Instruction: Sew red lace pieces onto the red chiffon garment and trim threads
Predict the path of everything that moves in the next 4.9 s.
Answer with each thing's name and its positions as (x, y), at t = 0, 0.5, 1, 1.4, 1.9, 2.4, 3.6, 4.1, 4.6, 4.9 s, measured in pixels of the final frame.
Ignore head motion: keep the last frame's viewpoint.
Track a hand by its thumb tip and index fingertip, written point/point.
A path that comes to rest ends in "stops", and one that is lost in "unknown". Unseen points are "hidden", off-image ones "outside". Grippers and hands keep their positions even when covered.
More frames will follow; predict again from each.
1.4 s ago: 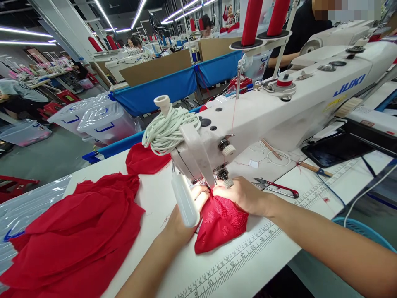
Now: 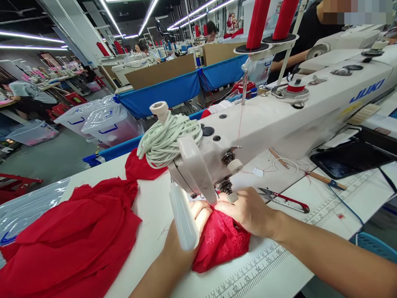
red lace and chiffon piece: (222, 238) (224, 238) (228, 238) (231, 238) (230, 236) (229, 236) (228, 233) stops
left hand: (206, 212)/(213, 214) (204, 212)/(215, 205) (205, 225)/(216, 219) (207, 223)/(214, 216) (205, 225)/(215, 213) (204, 222)/(214, 211) (198, 220)/(209, 211) unknown
right hand: (225, 202)/(228, 214) (228, 199)/(232, 215) (229, 199)/(235, 216) (227, 200)/(235, 216) (225, 199)/(232, 214) (222, 201)/(230, 212) (227, 196)/(233, 212) (224, 197)/(230, 211) (224, 197)/(229, 209) (222, 195)/(228, 207)

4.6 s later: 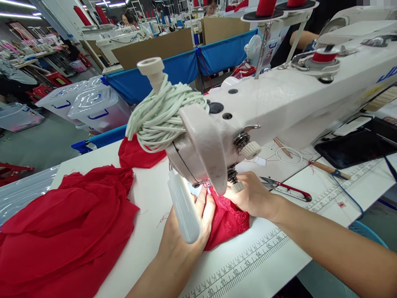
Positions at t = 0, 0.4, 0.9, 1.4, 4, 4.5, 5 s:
red lace and chiffon piece: (226, 219) (227, 221) (227, 220) (223, 218) (220, 220) (216, 219) (220, 221)
right hand: (225, 186)/(231, 198) (224, 184)/(229, 196) (224, 184)/(230, 196) (222, 186)/(226, 195) (233, 183)/(233, 199) (220, 185)/(222, 194) (227, 186)/(230, 199)

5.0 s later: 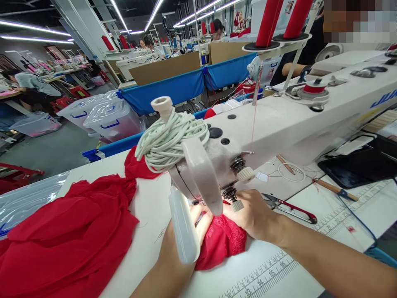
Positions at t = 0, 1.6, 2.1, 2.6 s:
left hand: (206, 212)/(207, 216) (204, 220)/(214, 211) (206, 220)/(214, 210) unknown

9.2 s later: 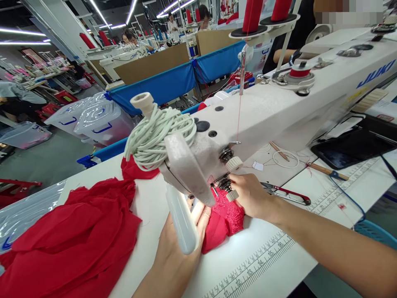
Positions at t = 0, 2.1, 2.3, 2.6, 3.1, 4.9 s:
red lace and chiffon piece: (223, 219) (225, 225) (225, 226) (225, 228) (224, 230) (219, 233)
right hand: (230, 191)/(226, 193) (224, 195)/(221, 196) (221, 195)/(225, 203) (224, 198)/(223, 202) (222, 197)/(223, 202) (223, 201)/(224, 208)

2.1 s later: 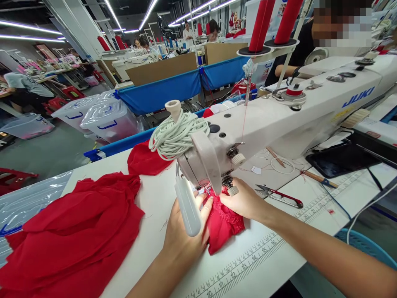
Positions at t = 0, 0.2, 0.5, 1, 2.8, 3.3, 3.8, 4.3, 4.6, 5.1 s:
red lace and chiffon piece: (223, 221) (223, 221) (223, 224) (222, 225) (217, 228) (219, 225) stops
right hand: (224, 194)/(221, 195) (221, 193)/(224, 200) (223, 196)/(222, 200) (221, 196)/(223, 200) (223, 199)/(223, 206) (228, 194)/(228, 205) stops

